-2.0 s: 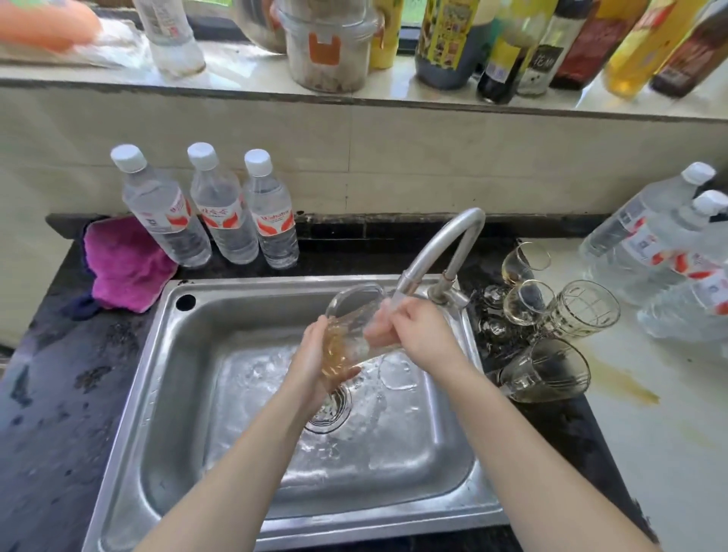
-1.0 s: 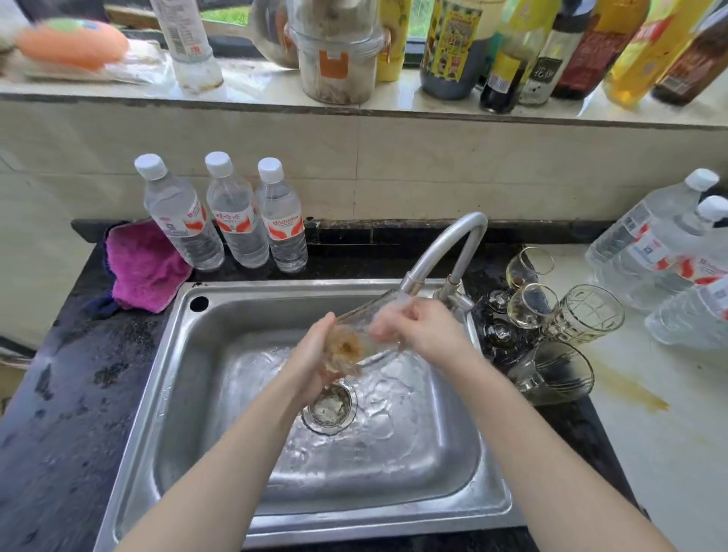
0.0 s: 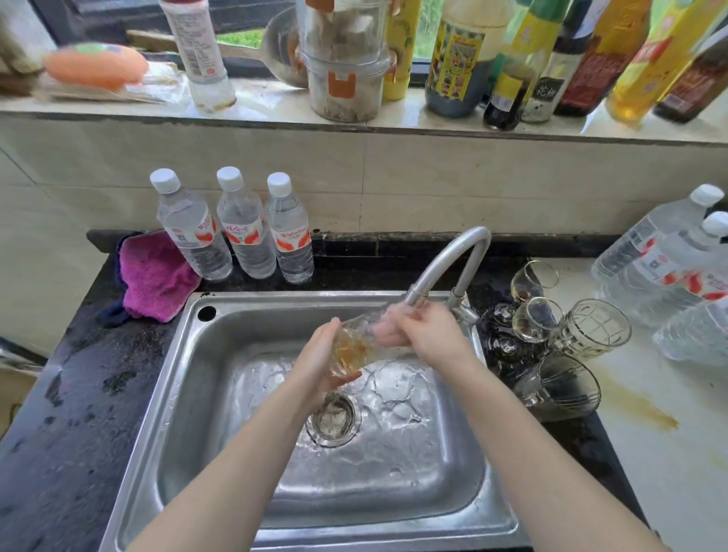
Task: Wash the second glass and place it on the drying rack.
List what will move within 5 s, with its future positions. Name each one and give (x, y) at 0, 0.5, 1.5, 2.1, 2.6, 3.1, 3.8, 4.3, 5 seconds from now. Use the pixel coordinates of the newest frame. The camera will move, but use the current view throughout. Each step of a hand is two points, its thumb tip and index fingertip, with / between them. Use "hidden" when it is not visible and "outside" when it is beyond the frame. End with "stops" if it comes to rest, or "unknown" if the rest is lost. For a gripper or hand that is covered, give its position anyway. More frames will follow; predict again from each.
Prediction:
clear glass mug with handle: (367, 340) (359, 340) (367, 362) (356, 370) (345, 350) (365, 353) (363, 354) (376, 353) (368, 346)
left hand: (340, 319)/(352, 327) (329, 315)/(349, 331) (338, 332)/(358, 336) (340, 332)/(346, 349) (332, 319)/(322, 309) (332, 346)/(366, 372) (342, 337)/(365, 352) (349, 335)/(367, 345) (337, 328)/(362, 343)
right hand: (387, 309)/(380, 321) (373, 337)/(363, 339) (347, 353)/(328, 359) (336, 366)/(324, 370) (385, 371)/(366, 371) (387, 337)/(373, 339) (385, 339)/(370, 344) (392, 324)/(388, 339) (381, 326)/(373, 329)

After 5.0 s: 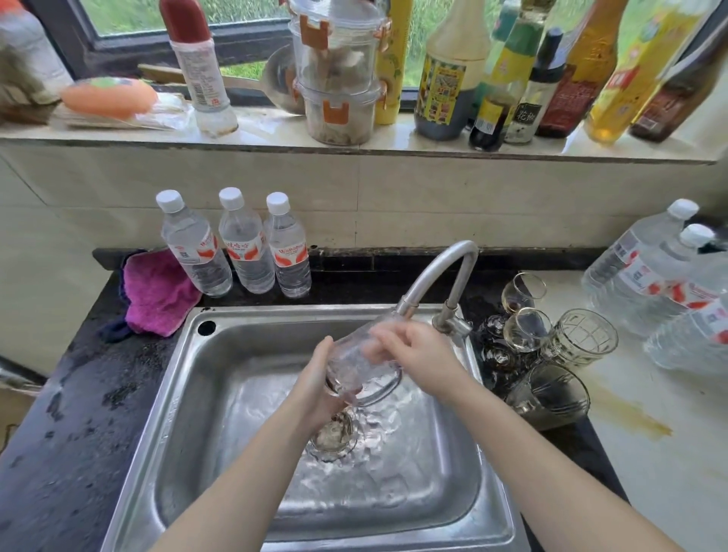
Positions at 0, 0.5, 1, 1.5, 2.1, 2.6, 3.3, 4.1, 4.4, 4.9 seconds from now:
clear glass mug with handle: (363, 356) (361, 369) (356, 359) (366, 356) (350, 381) (345, 398) (389, 344) (372, 349) (380, 354) (372, 337)
left hand: (333, 339)/(358, 354) (347, 369)/(366, 378) (331, 350)/(357, 362) (345, 340)/(364, 356) (321, 347)/(340, 356) (334, 357)/(338, 377) (380, 310)/(385, 309) (357, 329)/(367, 319) (368, 339)/(376, 328) (373, 320)/(357, 311)
right hand: (375, 336)/(368, 339) (373, 369)/(373, 372) (381, 356)/(372, 363) (384, 361)/(365, 349) (327, 378)/(300, 377) (330, 399)/(316, 408) (379, 336)/(383, 322) (365, 348)/(375, 321) (385, 318)/(360, 333) (379, 319)/(378, 321)

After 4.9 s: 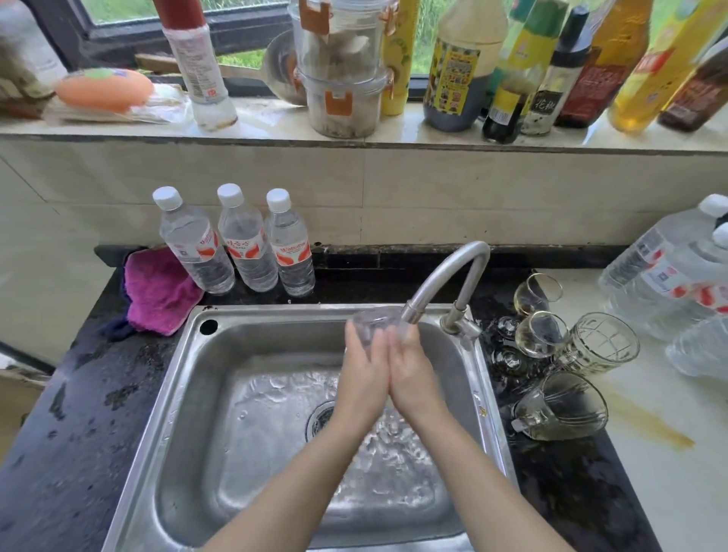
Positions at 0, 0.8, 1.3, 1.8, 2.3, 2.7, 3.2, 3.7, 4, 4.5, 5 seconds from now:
clear glass mug with handle: (379, 341) (398, 365) (398, 368) (398, 377) (399, 379) (383, 359) (369, 354) (373, 355) (396, 339) (395, 370) (392, 342)
left hand: (380, 325)/(364, 313) (370, 305)/(405, 330) (382, 313)/(387, 328) (397, 310)/(397, 299) (414, 326)/(415, 338) (403, 334)/(383, 305) (378, 301)/(360, 292) (373, 297)/(361, 291) (413, 329)/(376, 288) (389, 298)/(423, 332) (410, 323)/(378, 301)
right hand: (386, 324)/(385, 325) (420, 316)/(378, 332) (418, 314)/(418, 350) (410, 320)/(423, 363) (422, 334)/(423, 375) (398, 328)/(393, 358) (400, 323)/(388, 344) (411, 315)/(403, 346) (428, 309)/(405, 332) (434, 329)/(448, 359) (416, 320)/(392, 328)

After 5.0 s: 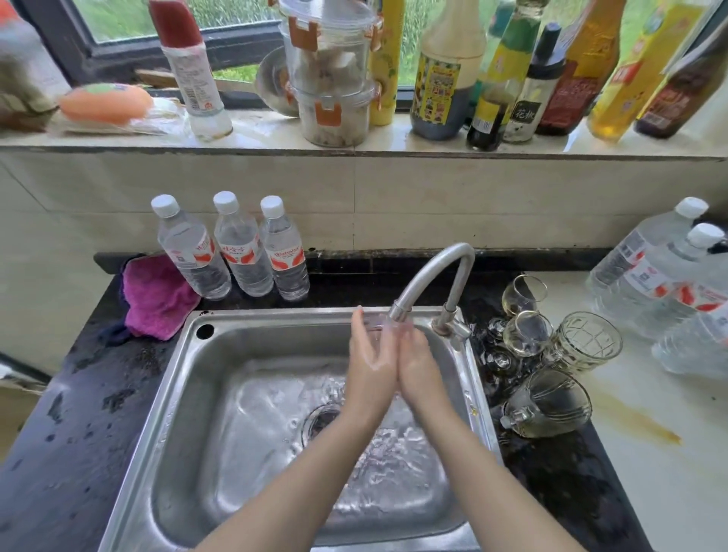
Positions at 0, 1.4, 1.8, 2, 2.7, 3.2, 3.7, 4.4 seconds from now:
clear glass mug with handle: (379, 341) (350, 373) (412, 349) (415, 371) outside hidden hidden hidden
left hand: (396, 322)/(366, 302) (357, 333)/(355, 331) (401, 373)/(386, 329) (399, 398)/(394, 358) outside unknown
right hand: (402, 320)/(379, 329) (384, 327)/(392, 356) (445, 345)/(441, 374) (443, 375)/(436, 406) outside unknown

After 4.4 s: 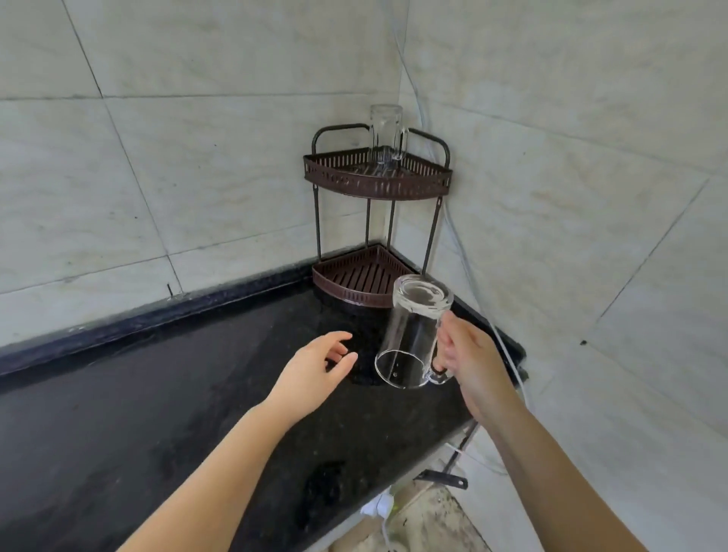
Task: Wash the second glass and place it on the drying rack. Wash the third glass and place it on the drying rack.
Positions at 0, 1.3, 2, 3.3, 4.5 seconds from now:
clear glass mug with handle: (412, 331) (353, 134) (366, 140) hidden hidden
left hand: (354, 353)/(354, 332) (366, 203)/(362, 171) (308, 330)/(301, 300) unknown
right hand: (441, 311)/(455, 347) (355, 119)/(360, 142) (339, 315)/(322, 300) unknown

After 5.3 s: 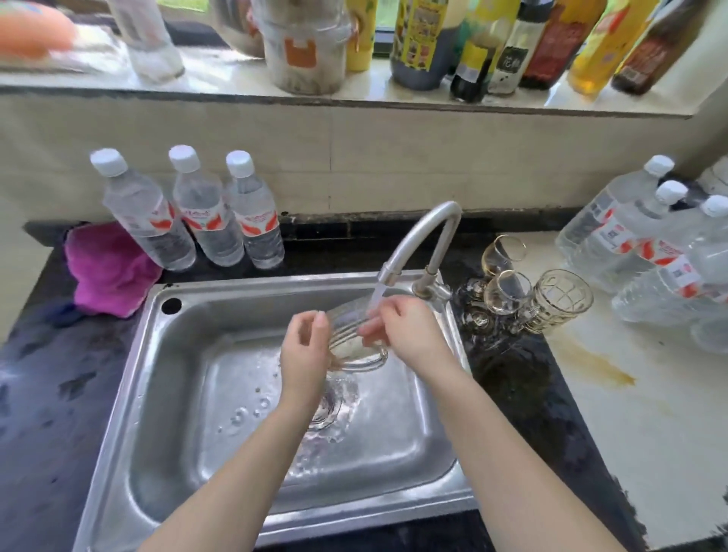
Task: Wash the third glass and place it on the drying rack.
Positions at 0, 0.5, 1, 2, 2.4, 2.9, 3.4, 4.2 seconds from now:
ribbed clear glass mug with handle: (355, 333) (340, 329) (358, 329) (346, 325) (340, 325) (339, 333) (342, 340) (332, 360)
left hand: (320, 314)/(328, 318) (308, 321)/(327, 322) (329, 314)/(344, 325) (312, 313)/(329, 317) (306, 314)/(325, 319) (332, 324)/(346, 331) (322, 315)/(351, 335) (311, 333)/(327, 355)
right hand: (382, 300)/(366, 317) (354, 320)/(343, 331) (368, 309)/(357, 325) (357, 299)/(343, 313) (351, 313)/(336, 312) (352, 345)/(350, 346) (359, 340)/(331, 332) (301, 374)/(292, 379)

